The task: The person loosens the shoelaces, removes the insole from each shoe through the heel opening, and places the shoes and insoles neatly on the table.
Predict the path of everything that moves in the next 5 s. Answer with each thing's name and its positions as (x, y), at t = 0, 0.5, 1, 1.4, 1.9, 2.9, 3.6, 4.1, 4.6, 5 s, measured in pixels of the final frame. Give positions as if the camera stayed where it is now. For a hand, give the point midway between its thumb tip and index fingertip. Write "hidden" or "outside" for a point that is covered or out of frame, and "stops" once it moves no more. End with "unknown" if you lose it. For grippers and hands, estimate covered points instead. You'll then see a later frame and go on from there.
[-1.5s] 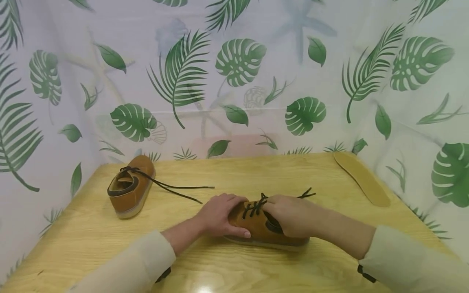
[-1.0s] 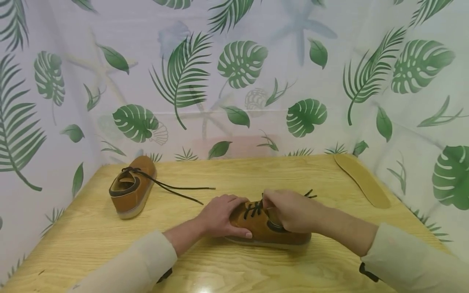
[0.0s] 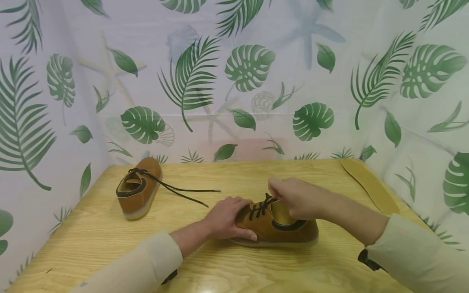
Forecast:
tan insole: (284, 212) (293, 216) (293, 221) (291, 219) (292, 221) (296, 210) (307, 197) (311, 182) (321, 163) (321, 148)
right hand: (288, 196) (297, 203) (307, 215) (302, 211) (294, 218) (309, 205) (317, 190) (323, 168) (333, 153) (338, 153)

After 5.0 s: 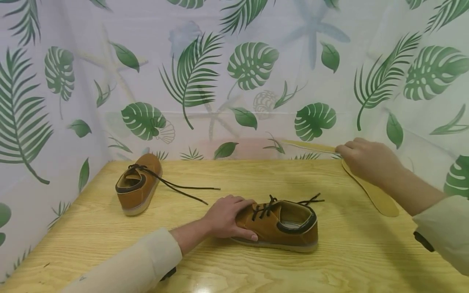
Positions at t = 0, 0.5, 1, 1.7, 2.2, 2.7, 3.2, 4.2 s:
brown lace-up shoe: (273, 228) (272, 229) (270, 227) (269, 227) (268, 228) (264, 222) (260, 220) (244, 211)
tan insole: (322, 149) (342, 179) (344, 181) stops
left hand: (261, 213) (260, 214) (258, 212) (258, 211) (258, 211) (251, 198) (280, 209) (269, 220)
right hand: (340, 155) (346, 177) (346, 191) (322, 191) (336, 193) (340, 193) stops

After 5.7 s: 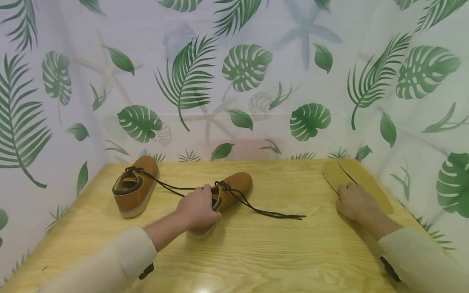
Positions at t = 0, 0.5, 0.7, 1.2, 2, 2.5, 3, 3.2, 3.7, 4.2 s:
brown lace-up shoe: (221, 203) (220, 201) (219, 200) (213, 185) (167, 165) (131, 155) (108, 163) (106, 169) (108, 191) (105, 193)
left hand: (224, 199) (218, 197) (215, 197) (212, 183) (171, 162) (138, 156) (115, 168) (112, 173) (117, 189) (121, 174)

